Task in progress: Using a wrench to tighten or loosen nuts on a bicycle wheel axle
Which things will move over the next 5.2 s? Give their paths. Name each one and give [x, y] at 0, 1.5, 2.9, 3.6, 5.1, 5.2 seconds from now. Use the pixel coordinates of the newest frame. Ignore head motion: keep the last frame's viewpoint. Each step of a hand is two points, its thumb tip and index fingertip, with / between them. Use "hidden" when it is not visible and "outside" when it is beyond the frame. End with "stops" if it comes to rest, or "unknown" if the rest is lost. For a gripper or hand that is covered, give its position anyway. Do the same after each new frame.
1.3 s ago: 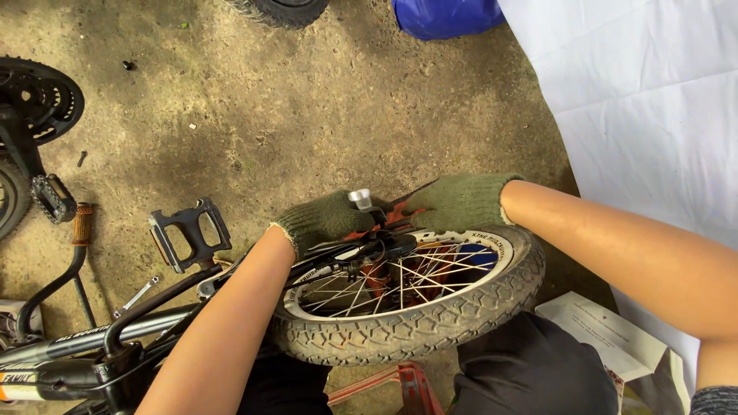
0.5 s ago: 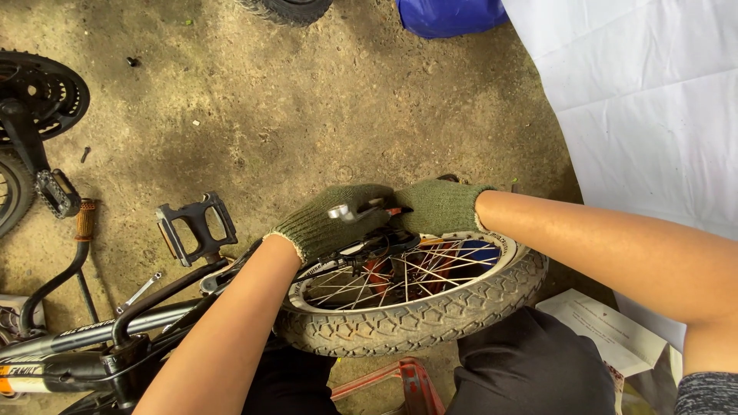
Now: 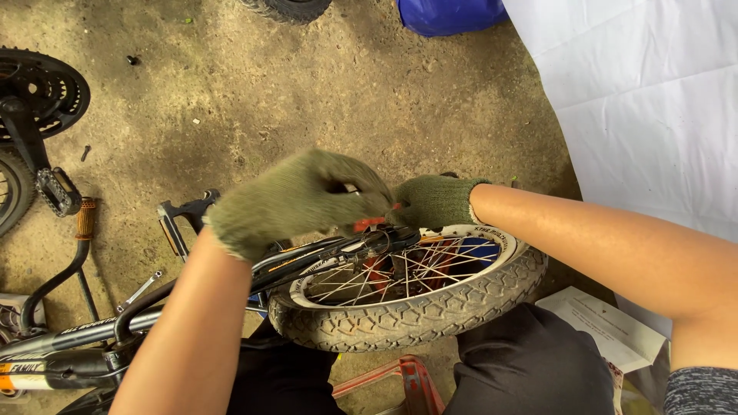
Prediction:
silver offset ring wrench: [364, 198] [339, 212] [372, 196] hidden [389, 201] [389, 203]
left hand: [388, 207]/[394, 199] [302, 223]/[297, 226] [315, 184]/[302, 180] [389, 196]/[391, 199] [404, 210]/[392, 195] [407, 209]/[391, 202]
right hand: [395, 224]/[411, 226] [393, 218]/[382, 211] [398, 214]/[387, 212] [396, 217]/[407, 217] [397, 197]/[400, 201] [390, 195]/[385, 205]

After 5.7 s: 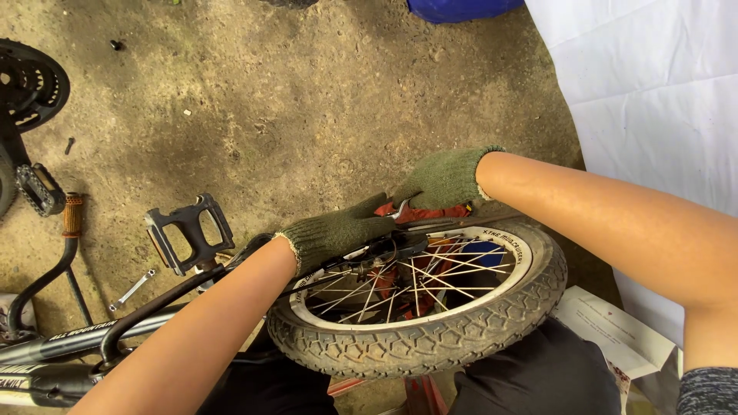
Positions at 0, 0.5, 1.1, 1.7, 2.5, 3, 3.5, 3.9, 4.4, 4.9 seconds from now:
silver offset ring wrench: [406, 203] [430, 199] [325, 201] [334, 224] [333, 227] [319, 214] [312, 216] [331, 219] [346, 219] [370, 204]
left hand: [399, 218]/[387, 193] [393, 226]/[392, 201] [378, 225]/[389, 205] [387, 231]/[397, 219] [394, 219]/[400, 217] [409, 220]/[401, 210] [386, 206]/[383, 201] [314, 209]/[291, 173] [327, 231]/[330, 224] [367, 206]/[362, 205]
right hand: [420, 203]/[398, 204] [424, 223]/[435, 220] [323, 245]/[329, 234] [395, 208]/[401, 198] [393, 223]/[396, 222] [385, 241]/[390, 225] [391, 237]/[401, 225] [393, 211]/[402, 222] [401, 236]/[395, 225] [401, 232]/[397, 223]

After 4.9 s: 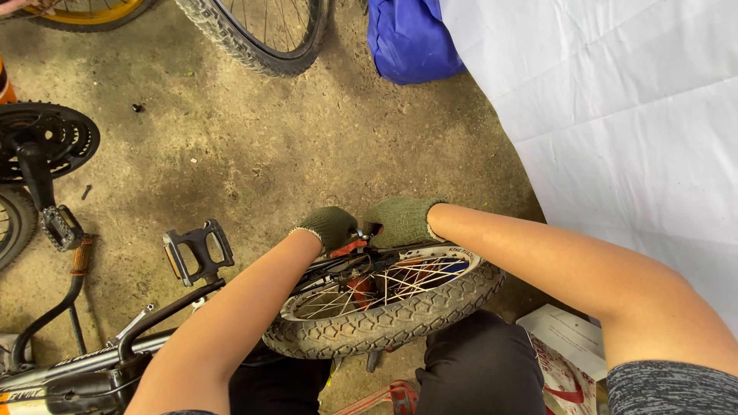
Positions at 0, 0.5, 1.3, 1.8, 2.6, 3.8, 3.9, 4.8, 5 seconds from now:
silver offset ring wrench: [355, 233] [372, 224] [411, 202] [367, 215] [326, 239] [376, 182] [372, 187] [386, 211] [380, 223]
left hand: [352, 235]/[348, 234] [375, 221]/[381, 222] [385, 225]/[399, 213] [402, 179]/[404, 184] [314, 244]/[303, 243] [379, 182]/[385, 181] [378, 196]/[387, 193] [387, 222]/[394, 211] [386, 232]/[391, 224]
right hand: [375, 244]/[373, 239] [376, 248]/[370, 243] [391, 248]/[397, 255] [400, 241]/[371, 251] [390, 245]/[377, 246] [392, 247]/[408, 241] [385, 249]/[403, 249] [401, 243]/[400, 241] [399, 244]/[402, 244]

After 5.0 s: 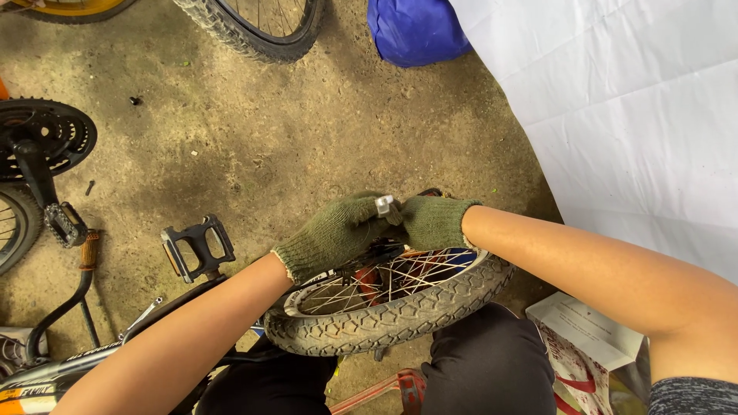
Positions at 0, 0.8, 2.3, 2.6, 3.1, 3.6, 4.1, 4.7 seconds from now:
silver offset ring wrench: [382, 216] [322, 230] [432, 189] [415, 193] [339, 236] [327, 234] [367, 228] [418, 185]
left hand: [388, 226]/[394, 217] [299, 219]/[281, 196] [406, 204]/[414, 192] [392, 212]/[410, 200] [341, 251]/[343, 242] [308, 253]/[318, 242] [372, 223]/[379, 224] [409, 198]/[419, 190]
right hand: [403, 235]/[408, 235] [392, 235]/[388, 241] [397, 237]/[392, 240] [401, 236]/[392, 236] [392, 239]/[394, 243] [406, 239]/[387, 237] [396, 235]/[382, 242] [401, 229]/[406, 229]

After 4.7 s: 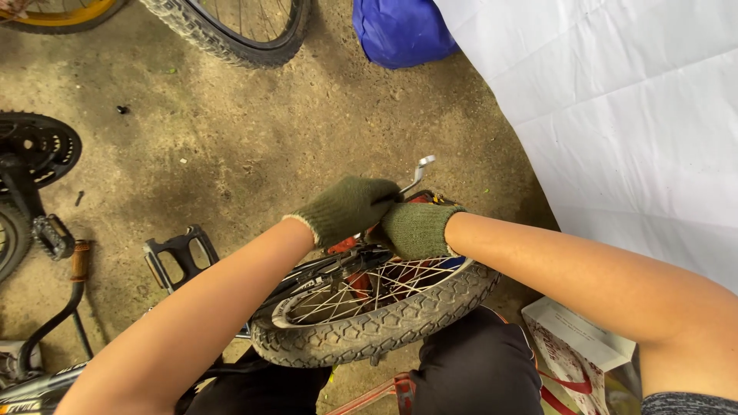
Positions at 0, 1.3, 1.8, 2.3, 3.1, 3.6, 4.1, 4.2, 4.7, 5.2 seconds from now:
silver offset ring wrench: [400, 193] [308, 239] [340, 236] [397, 206] [322, 246] [313, 247] [356, 233] [369, 229] [405, 197] [381, 236]
left hand: [391, 206]/[402, 197] [297, 246]/[287, 231] [331, 242]/[333, 242] [369, 213]/[394, 200] [321, 252]/[320, 241] [298, 259]/[311, 249] [354, 235]/[352, 236] [373, 232]/[379, 234] [399, 196]/[404, 195] [387, 248]/[384, 238]
right hand: [386, 236]/[391, 236] [382, 242]/[375, 243] [383, 247]/[370, 248] [375, 245]/[380, 249] [382, 239]/[374, 247] [386, 249]/[377, 250] [389, 244]/[372, 247] [388, 247]/[376, 250] [396, 241]/[394, 247] [399, 240]/[408, 244]

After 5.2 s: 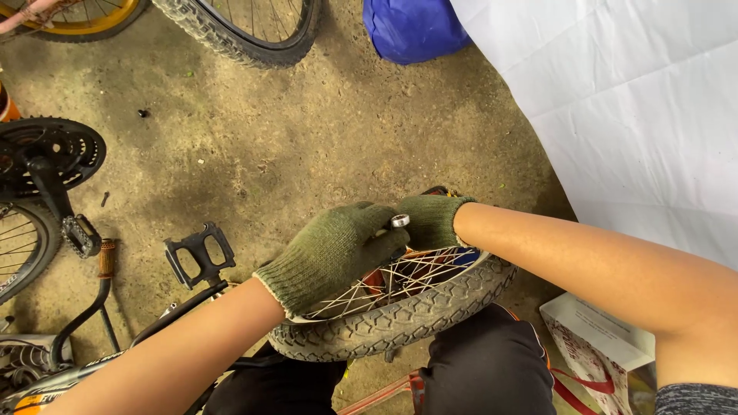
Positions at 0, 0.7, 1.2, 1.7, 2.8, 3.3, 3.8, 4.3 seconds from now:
silver offset ring wrench: [391, 227] [410, 180] [340, 237] [330, 242] [427, 185] [339, 243] [329, 245] [361, 235]
left hand: [397, 239]/[394, 229] [416, 189]/[413, 184] [340, 230]/[337, 229] [312, 255]/[315, 251] [432, 186]/[432, 180] [354, 249]/[354, 241] [308, 261]/[315, 254] [355, 240]/[357, 239]
right hand: [410, 233]/[420, 237] [409, 216]/[406, 222] [408, 233]/[382, 240] [406, 236]/[385, 241] [405, 231]/[411, 228] [392, 243]/[394, 251] [412, 236]/[386, 241] [413, 246]/[386, 240]

